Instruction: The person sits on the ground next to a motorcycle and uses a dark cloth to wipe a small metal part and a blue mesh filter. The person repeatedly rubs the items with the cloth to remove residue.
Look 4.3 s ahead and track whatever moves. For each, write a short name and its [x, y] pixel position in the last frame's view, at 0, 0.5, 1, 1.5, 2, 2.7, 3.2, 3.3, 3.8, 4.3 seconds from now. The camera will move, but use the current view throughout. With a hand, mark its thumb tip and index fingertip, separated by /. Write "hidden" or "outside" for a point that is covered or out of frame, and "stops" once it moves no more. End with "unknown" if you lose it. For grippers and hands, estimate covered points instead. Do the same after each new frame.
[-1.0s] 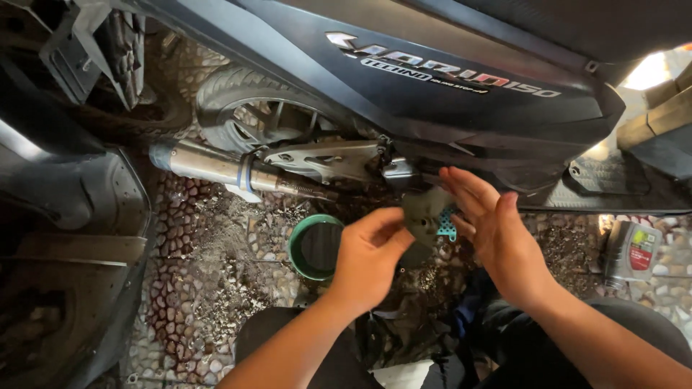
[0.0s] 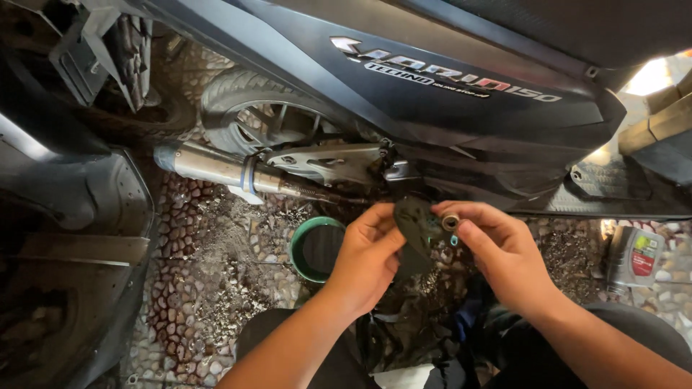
dark olive cloth: [416, 230] [401, 229] [443, 229] [399, 212] [405, 217] [405, 207] [402, 223] stops
small round metal part: [450, 221] [442, 231] [488, 185] [432, 250] [473, 206] [471, 195] [440, 218] [441, 217] [445, 220] [456, 214]
left hand: [404, 227]/[409, 214] [377, 210]/[380, 192] [445, 266]/[444, 229] [384, 219]/[407, 203] [367, 197]/[376, 189] [373, 200]/[381, 202] [376, 202]/[408, 200] [375, 204]/[404, 202] [380, 209]/[411, 202] [381, 215]/[402, 210]
right hand: [462, 226]/[442, 219] [453, 237]/[438, 230] [505, 189]/[484, 181] [443, 257]/[427, 251] [491, 205]/[470, 200] [481, 201]/[470, 190] [443, 230]/[445, 210] [447, 230]/[450, 215] [449, 232]/[455, 213] [458, 224]/[479, 195]

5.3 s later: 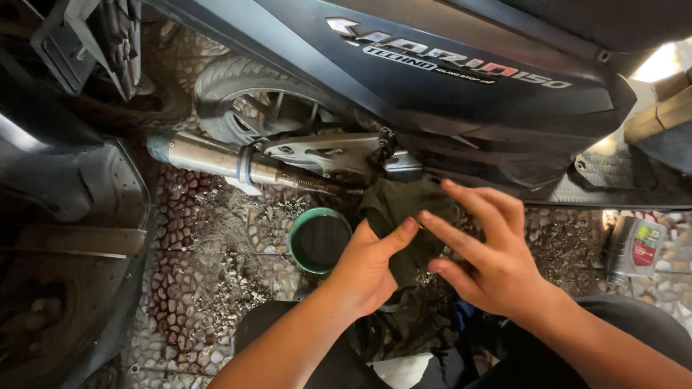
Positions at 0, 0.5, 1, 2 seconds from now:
small round metal part: [419, 220] [418, 218] [433, 233] [434, 234]
left hand: [408, 220]/[419, 201] [405, 221]/[415, 203] [426, 236]/[430, 220] [427, 234]/[428, 222]
right hand: [429, 262]/[424, 216] [431, 257]/[428, 216] [434, 245]/[431, 214] [432, 244]/[429, 216]

